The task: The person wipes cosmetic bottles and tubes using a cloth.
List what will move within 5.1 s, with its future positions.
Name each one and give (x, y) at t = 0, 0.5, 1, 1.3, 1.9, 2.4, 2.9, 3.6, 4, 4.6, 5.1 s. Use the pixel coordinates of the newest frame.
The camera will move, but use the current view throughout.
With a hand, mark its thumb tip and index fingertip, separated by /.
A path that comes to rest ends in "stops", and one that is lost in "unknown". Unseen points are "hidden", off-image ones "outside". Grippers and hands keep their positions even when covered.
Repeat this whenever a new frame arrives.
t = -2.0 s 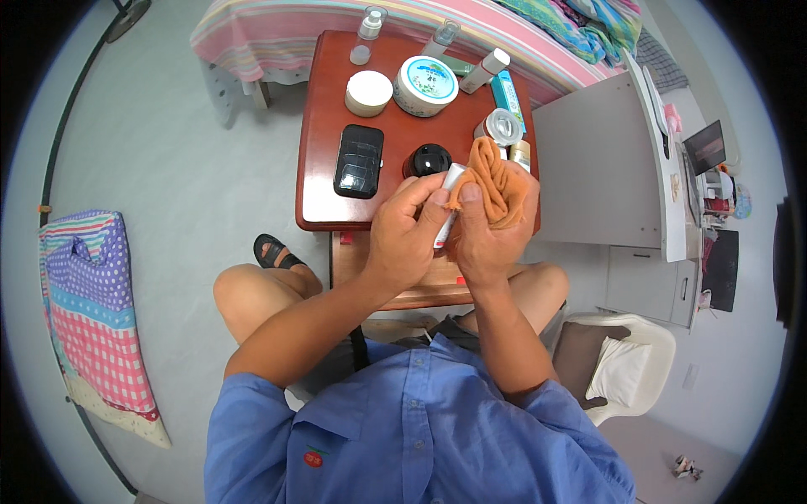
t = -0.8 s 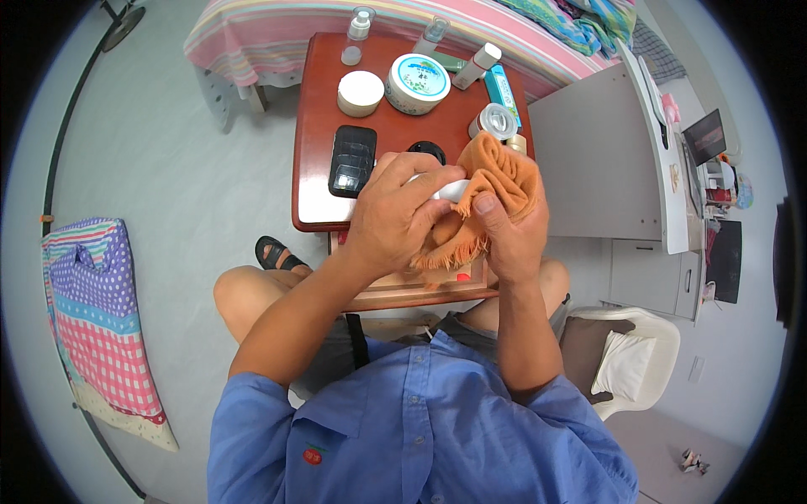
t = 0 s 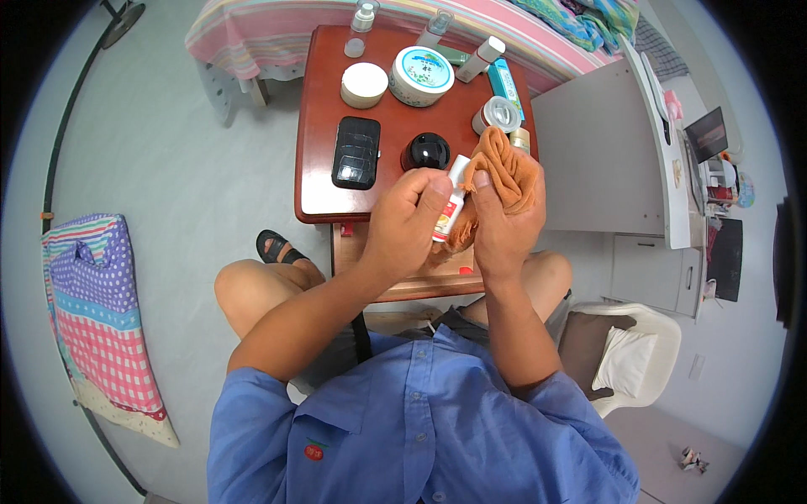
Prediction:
orange cloth: (501, 174) (495, 177) (494, 171) (426, 227) (453, 200) (444, 203) (452, 195) (493, 173) (462, 189) (472, 168) (473, 165)
small white bottle with red label: (450, 202) (447, 185) (444, 198) (410, 167) (432, 163) (421, 164) (424, 173) (445, 189) (430, 163) (432, 149) (429, 164)
left hand: (438, 174)/(448, 182) (436, 169)/(453, 175) (427, 164)/(446, 170) (394, 139)/(414, 141) (415, 149)/(434, 144) (404, 145)/(424, 142) (409, 154)/(432, 154) (430, 169)/(438, 168) (409, 154)/(418, 149) (413, 150)/(421, 147) (411, 150)/(420, 155)
right hand: (468, 175)/(492, 150) (461, 182)/(489, 153) (463, 172)/(487, 146) (410, 224)/(436, 190) (430, 200)/(455, 169) (419, 207)/(446, 175) (428, 196)/(456, 167) (457, 177)/(488, 149) (430, 200)/(458, 168) (442, 176)/(466, 151) (439, 175)/(467, 146)

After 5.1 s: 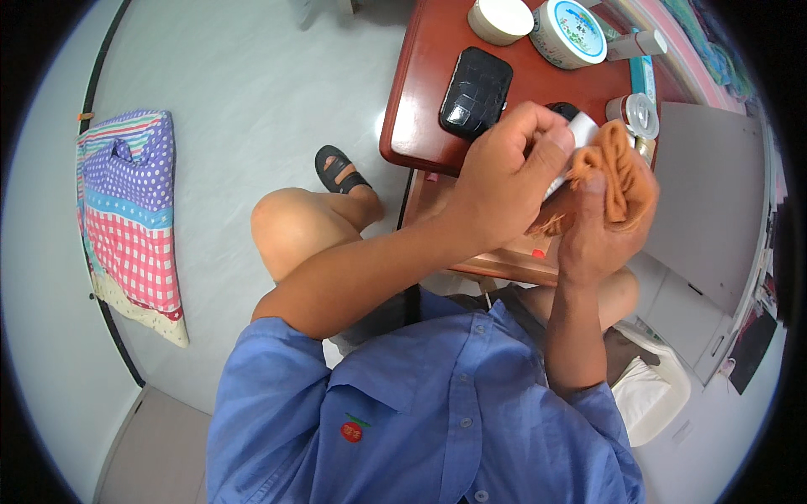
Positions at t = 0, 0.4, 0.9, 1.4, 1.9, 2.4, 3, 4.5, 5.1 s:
orange cloth: (618, 174) (565, 198) (552, 201) (544, 214) (535, 218) (527, 207) (632, 187) (527, 203) (547, 235)
small white bottle with red label: (570, 149) (554, 144) (536, 135) (532, 137) (527, 131) (520, 116) (563, 186) (524, 126) (586, 184)
left hand: (558, 125)/(560, 132) (546, 114)/(552, 126) (527, 103)/(542, 112) (522, 95)/(539, 128) (517, 83)/(548, 116) (506, 82)/(525, 97) (577, 182)/(580, 155) (514, 91)/(538, 108) (597, 205)/(596, 152)
right hand: (579, 168)/(615, 146) (537, 190)/(579, 165) (520, 200)/(559, 171) (511, 211)/(560, 177) (506, 213)/(557, 182) (509, 201)/(545, 169) (631, 182)/(637, 150) (512, 203)/(544, 169) (568, 206)/(556, 157)

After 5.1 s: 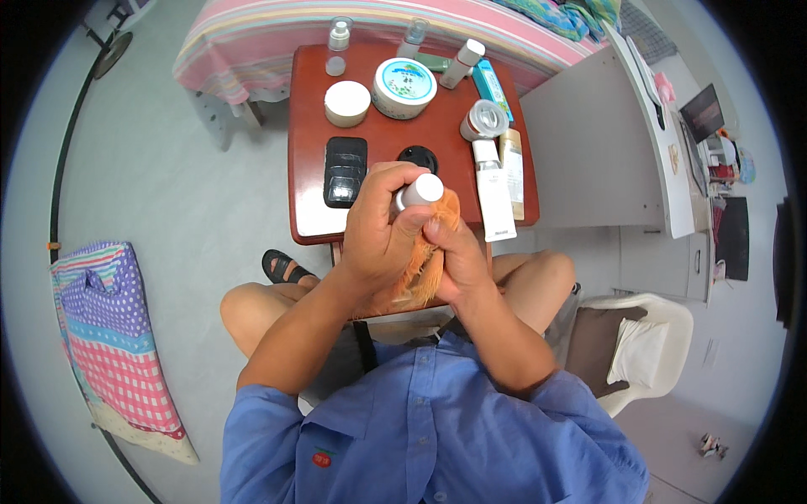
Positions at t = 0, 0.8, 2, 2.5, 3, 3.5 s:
orange cloth: (429, 248) (420, 220) (459, 235) (453, 201) (459, 212) (471, 154)
small white bottle with red label: (416, 195) (395, 173) (430, 211) (420, 198) (430, 182) (451, 118)
left hand: (427, 205)/(419, 169) (380, 171)/(402, 177) (445, 217)/(439, 191) (403, 180)/(417, 183) (440, 183)/(434, 161) (452, 127)/(453, 102)
right hand: (429, 218)/(415, 188) (412, 226)/(439, 193) (470, 202)/(463, 179) (433, 199)/(456, 172) (440, 200)/(454, 173) (463, 135)/(482, 114)

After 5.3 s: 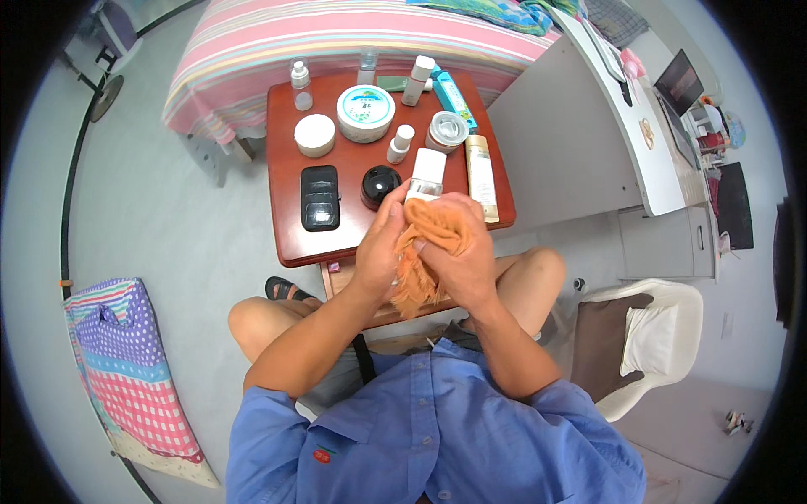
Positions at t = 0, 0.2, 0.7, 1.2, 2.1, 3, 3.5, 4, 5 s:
orange cloth: (429, 239) (474, 195) (476, 199) (449, 207) (483, 202) (479, 199) (407, 237) (430, 239) (433, 239)
white tube with silver collar: (424, 189) (430, 222) (424, 228) (406, 217) (422, 224) (432, 237) (385, 198) (398, 202) (415, 192)
left hand: (404, 203)/(424, 182) (421, 218)/(436, 191) (414, 226)/(429, 192) (394, 208)/(416, 180) (433, 254)/(448, 201) (417, 240)/(444, 192) (374, 192)/(411, 183) (403, 204)/(409, 176) (393, 201)/(416, 168)
right hand: (431, 227)/(443, 191) (464, 184)/(496, 155) (447, 197)/(478, 170) (436, 202)/(454, 175) (469, 194)/(484, 161) (469, 194)/(472, 156) (394, 246)/(417, 204) (414, 242)/(432, 206) (412, 238)/(436, 202)

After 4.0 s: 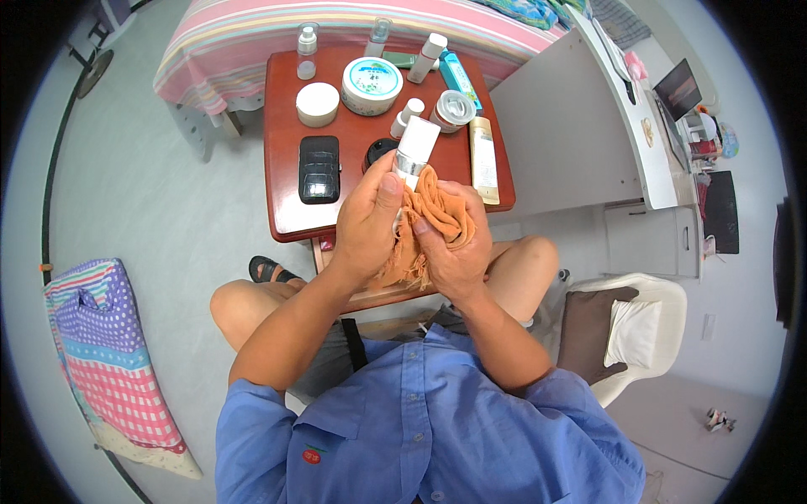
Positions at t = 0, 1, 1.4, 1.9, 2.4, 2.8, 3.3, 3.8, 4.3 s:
orange cloth: (432, 217) (436, 216) (468, 182) (507, 176) (449, 196) (441, 206) (462, 193) (449, 203) (469, 191)
white tube with silver collar: (406, 174) (425, 164) (433, 156) (451, 210) (416, 166) (400, 179) (414, 210) (421, 180) (416, 194)
left hand: (407, 178)/(411, 151) (399, 174)/(420, 143) (411, 181)/(422, 150) (439, 228)/(456, 183) (399, 175)/(407, 148) (412, 197)/(393, 144) (427, 207)/(422, 157) (430, 206)/(407, 138) (419, 212)/(412, 153)
right hand: (415, 219)/(436, 182) (414, 215)/(441, 178) (448, 184)/(485, 147) (517, 163)/(509, 140) (431, 191)/(455, 157) (426, 206)/(454, 173) (441, 191)/(475, 161) (426, 205)/(452, 175) (445, 183)/(468, 155)

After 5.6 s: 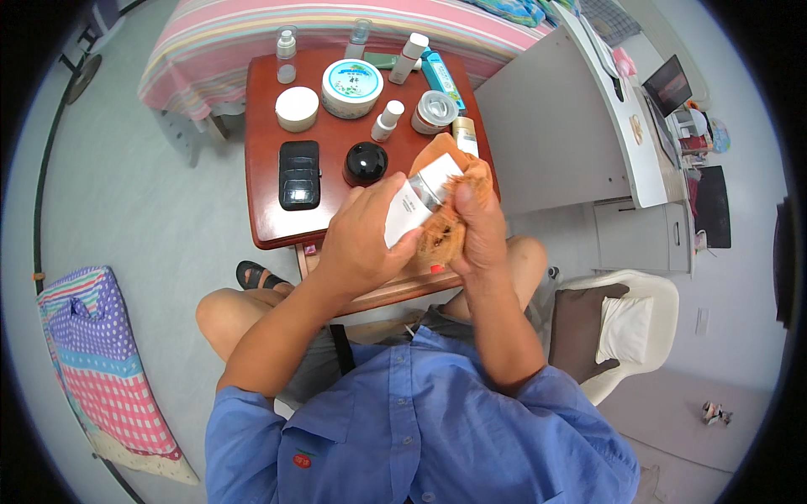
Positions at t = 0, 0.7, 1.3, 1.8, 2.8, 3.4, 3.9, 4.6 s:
orange cloth: (454, 202) (451, 198) (472, 188) (465, 193) (432, 208) (468, 178) (477, 172) (453, 198)
white tube with silver collar: (411, 207) (422, 205) (412, 207) (422, 239) (392, 211) (406, 208) (407, 207) (401, 198)
left hand: (415, 226)/(406, 178) (406, 235)/(406, 184) (431, 238)/(404, 169) (424, 267)/(430, 202) (406, 221)/(392, 185) (409, 213)/(412, 173) (412, 224)/(418, 170) (402, 216)/(399, 161)
right hand: (461, 180)/(453, 151) (436, 189)/(453, 158) (449, 174)/(468, 155) (482, 166)/(461, 157) (414, 218)/(427, 184) (436, 179)/(474, 149) (467, 167)/(486, 135) (445, 186)/(456, 170)

